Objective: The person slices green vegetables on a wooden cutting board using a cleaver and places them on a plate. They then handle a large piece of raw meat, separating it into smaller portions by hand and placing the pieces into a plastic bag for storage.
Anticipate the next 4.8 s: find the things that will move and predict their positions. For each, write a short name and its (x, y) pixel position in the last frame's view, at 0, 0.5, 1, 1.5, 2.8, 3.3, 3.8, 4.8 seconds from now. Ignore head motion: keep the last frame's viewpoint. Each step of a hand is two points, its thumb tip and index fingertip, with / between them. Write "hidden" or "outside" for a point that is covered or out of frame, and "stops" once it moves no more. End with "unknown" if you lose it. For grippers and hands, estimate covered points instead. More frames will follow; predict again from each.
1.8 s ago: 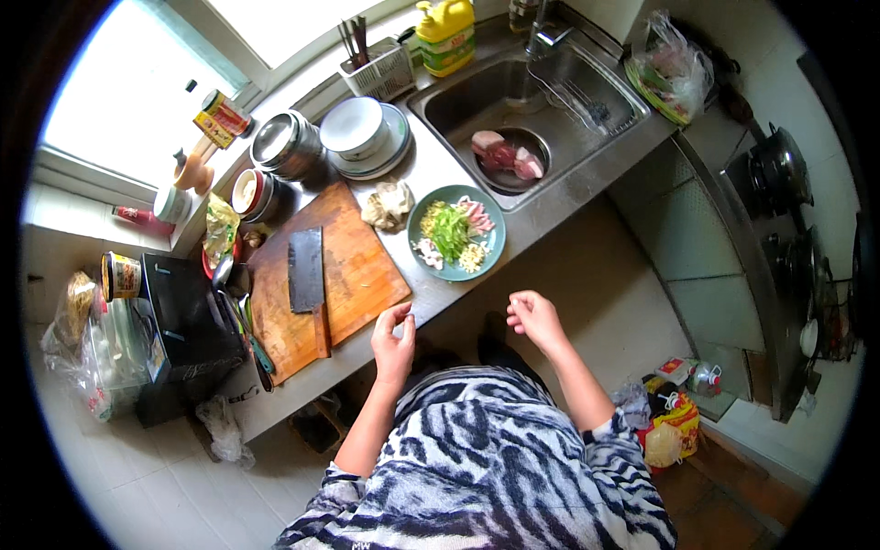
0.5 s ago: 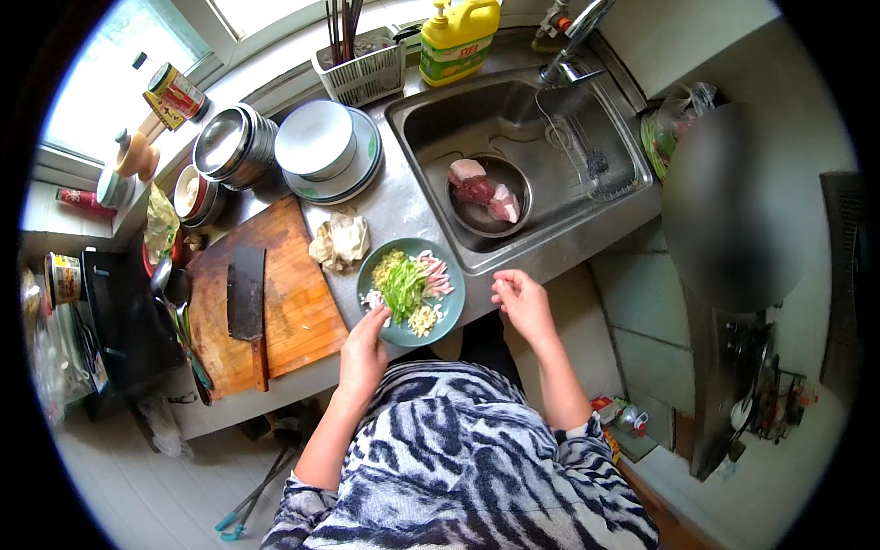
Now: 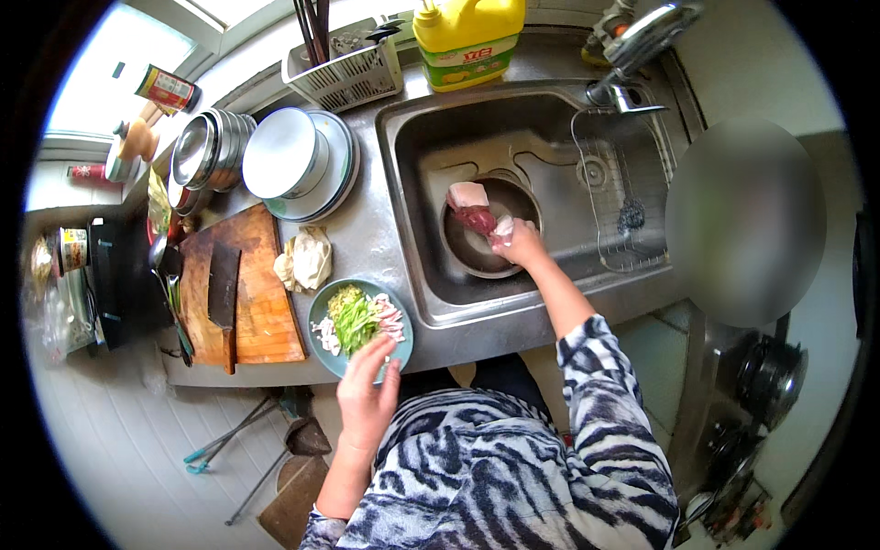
teal plate of chopped vegetables: (359, 327) (359, 327) (359, 327) (359, 327) (359, 327) (361, 330) (277, 316) (265, 317)
large piece of raw pork: (477, 213) (486, 214) (497, 241) (502, 249) (496, 224) (485, 242) (375, 294) (469, 218)
left hand: (394, 362)/(389, 344) (452, 339)/(451, 325) (477, 265)/(474, 242) (493, 245)/(467, 219) (513, 212)/(486, 193) (506, 234)/(490, 208) (387, 291)/(371, 267) (481, 217)/(467, 208)
right hand: (496, 248)/(514, 226) (492, 238)/(496, 225) (527, 261)/(491, 263) (516, 280)/(492, 260) (563, 228)/(555, 225) (412, 313)/(413, 296) (329, 314)/(325, 299) (526, 252)/(524, 248)

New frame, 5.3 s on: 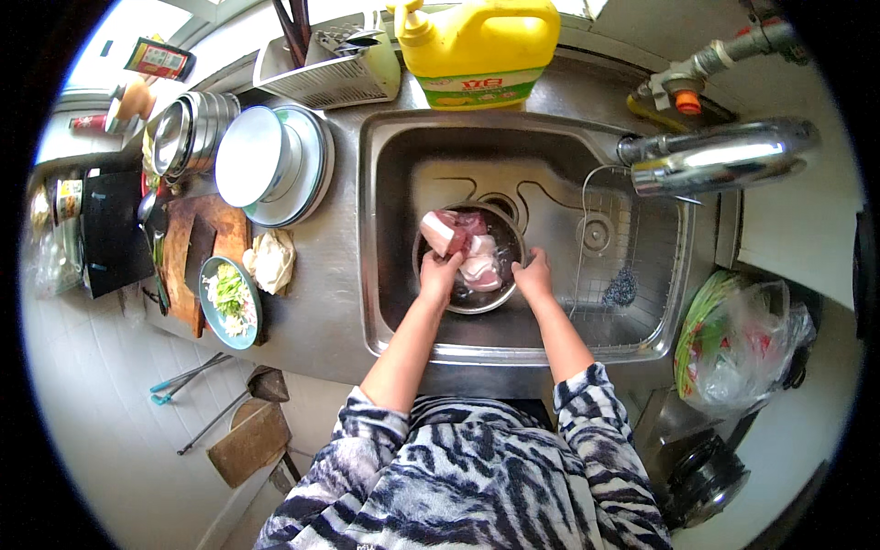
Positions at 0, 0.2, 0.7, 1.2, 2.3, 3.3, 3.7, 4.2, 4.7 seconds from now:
round steel basin: (470, 260) (466, 255) (468, 271) (336, 390) (315, 373) stops
large piece of raw pork: (463, 243) (471, 243) (471, 243) (471, 243) (365, 268) (312, 289) (316, 285) (338, 278) (352, 276)
left hand: (458, 253)/(442, 244) (434, 267)/(403, 252) (432, 267)/(406, 256) (333, 333)/(313, 318) (343, 321)/(338, 300) (284, 337)/(291, 314) (282, 336)/(293, 312) (301, 341)/(298, 316) (318, 338)/(318, 314)
right hand: (513, 263)/(529, 250) (509, 260)/(514, 242) (523, 267)/(524, 242) (455, 327)/(446, 295) (379, 345)/(379, 314) (329, 376)/(337, 330) (335, 359)/(331, 333) (323, 367)/(318, 310) (313, 360)/(308, 322)

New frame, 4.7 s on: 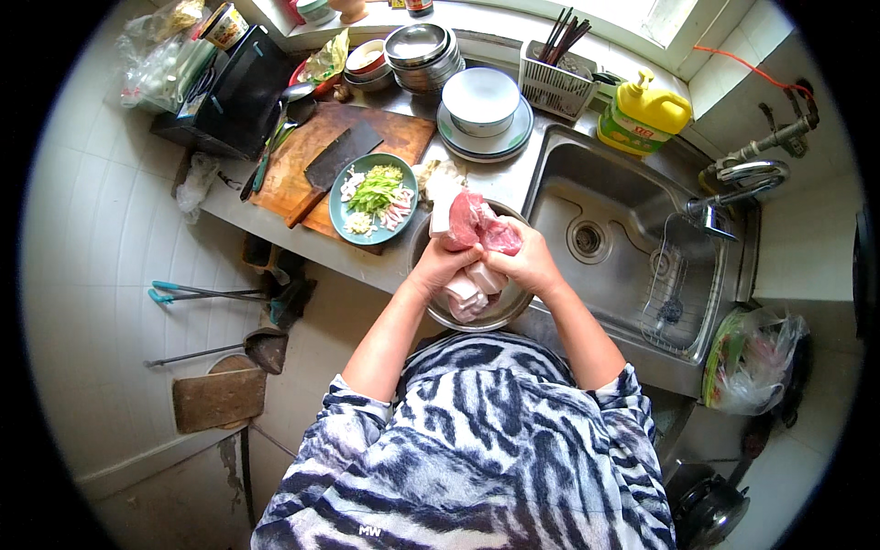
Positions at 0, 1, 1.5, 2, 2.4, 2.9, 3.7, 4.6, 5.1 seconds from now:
large piece of raw pork: (470, 241) (470, 232) (467, 233) (468, 232) (453, 230) (459, 237) (427, 228) (441, 239) (429, 237)
small scrap of lean pork: hidden hidden hidden hidden (504, 229) (521, 243) (491, 252) hidden hidden
left hand: (483, 247)/(480, 234) (484, 242)/(488, 223) (482, 251)/(489, 226) (479, 252)/(488, 226) (459, 244)/(476, 211) (463, 260)/(478, 236) (437, 234)/(451, 215) (452, 239)/(453, 220) (440, 229)/(458, 221)
right hand: (486, 256)/(487, 227) (490, 248)/(486, 222) (489, 255)/(483, 227) (489, 258)/(483, 229) (485, 246)/(477, 218) (518, 256)/(503, 243) (490, 263)/(493, 238) (487, 243)/(487, 231) (476, 281)/(477, 256)

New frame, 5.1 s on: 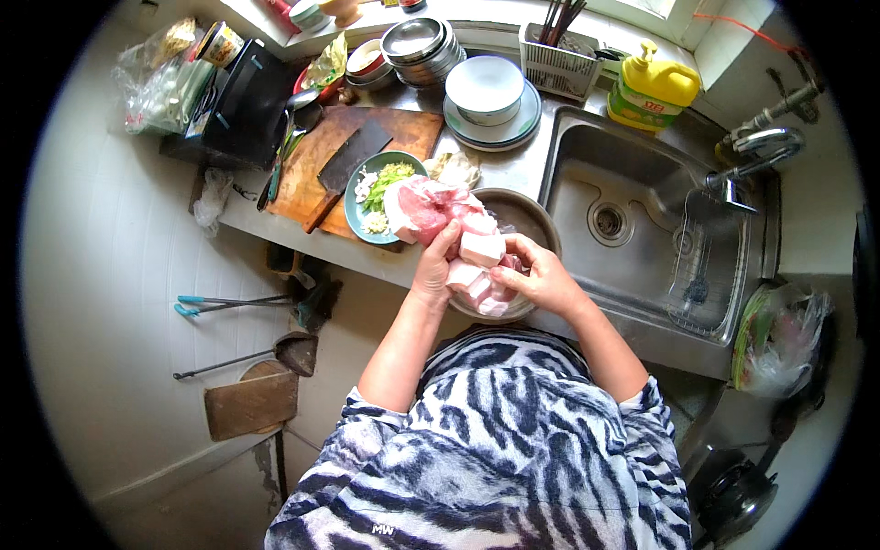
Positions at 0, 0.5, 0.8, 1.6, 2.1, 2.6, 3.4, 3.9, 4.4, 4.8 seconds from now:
large piece of raw pork: (447, 231) (453, 233) (450, 231) (475, 224) (463, 220) (461, 214) (463, 211) (469, 210) (430, 182) (422, 181)
smaller chunk of raw pork: hidden hidden hidden hidden hidden hidden hidden hidden (518, 235) (496, 262)
left hand: (454, 222)/(472, 212) (451, 215)/(472, 207) (458, 213)/(463, 204) (474, 266)/(488, 204) (471, 226)/(457, 202) (467, 220)/(452, 199) (456, 214)/(457, 195) (452, 209)/(460, 195) (418, 200)/(446, 186) (418, 205)/(427, 186)
right hand: (494, 272)/(494, 246) (505, 258)/(500, 245) (486, 300)/(516, 219) (544, 275)/(489, 254) (543, 221)/(495, 239) (522, 234)/(499, 218) (533, 239)/(501, 217) (538, 243)/(503, 222) (559, 229)/(525, 216) (501, 264)/(503, 241)

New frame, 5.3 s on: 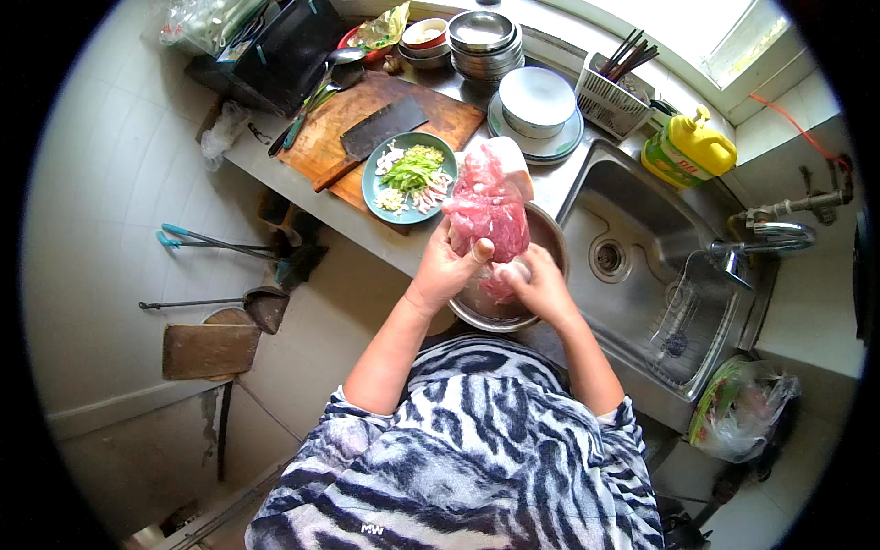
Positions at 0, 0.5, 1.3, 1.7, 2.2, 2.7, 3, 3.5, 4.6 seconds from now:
large piece of raw pork: (490, 202) (539, 262) (513, 252) (510, 240) (503, 237) (502, 234) (476, 232) (465, 243) (476, 260)
smaller chunk of raw pork: (500, 280) (512, 288) (512, 288) (512, 288) (512, 288) (512, 288) (512, 288) (504, 271) (515, 261)
left hand: (491, 243)/(482, 209) (498, 263)/(507, 255) (500, 243)/(472, 222) (512, 237)/(462, 200) (511, 227)/(481, 212) (506, 220)/(493, 215) (480, 210)/(463, 204) (474, 225)/(454, 211) (496, 242)/(474, 222)
right hand: (503, 273)/(515, 242) (582, 229)/(541, 232) (529, 280)/(550, 235) (503, 268)/(536, 235) (493, 259)/(518, 234) (496, 257)/(519, 237) (522, 242)/(530, 227) (500, 297)/(513, 253) (511, 270)/(518, 244)

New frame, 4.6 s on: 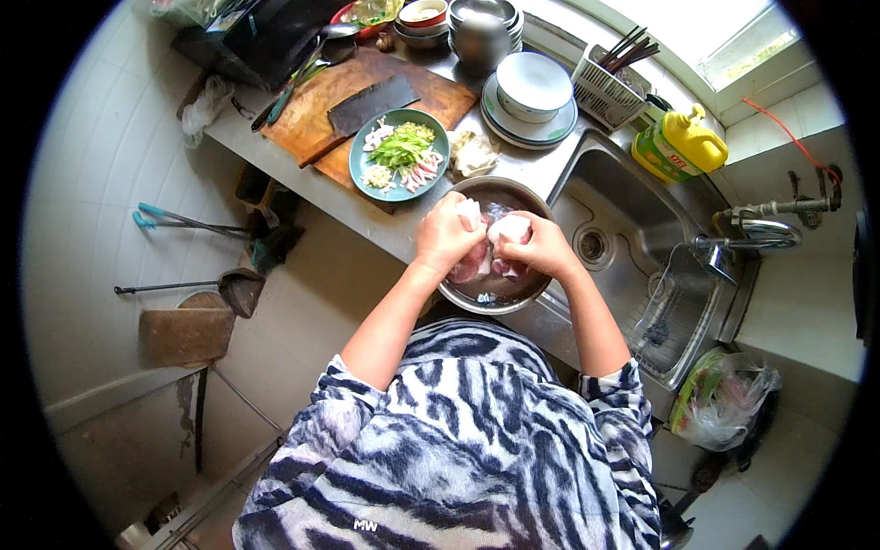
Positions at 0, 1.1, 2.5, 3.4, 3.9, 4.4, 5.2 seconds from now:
smaller chunk of raw pork: (510, 242) (523, 232) (501, 235) (539, 242) (519, 240) (522, 233) (498, 251)
left hand: (486, 224)/(463, 203) (496, 227)/(486, 201) (496, 222)/(504, 211) (512, 238)/(511, 203) (514, 235)/(509, 204) (524, 248)/(511, 202) (516, 266)/(498, 223)
right hand: (501, 253)/(507, 227) (538, 233)/(519, 206) (516, 247)/(517, 223) (552, 261)/(564, 201) (547, 270)/(555, 205) (537, 245)/(532, 225) (496, 280)/(518, 221)

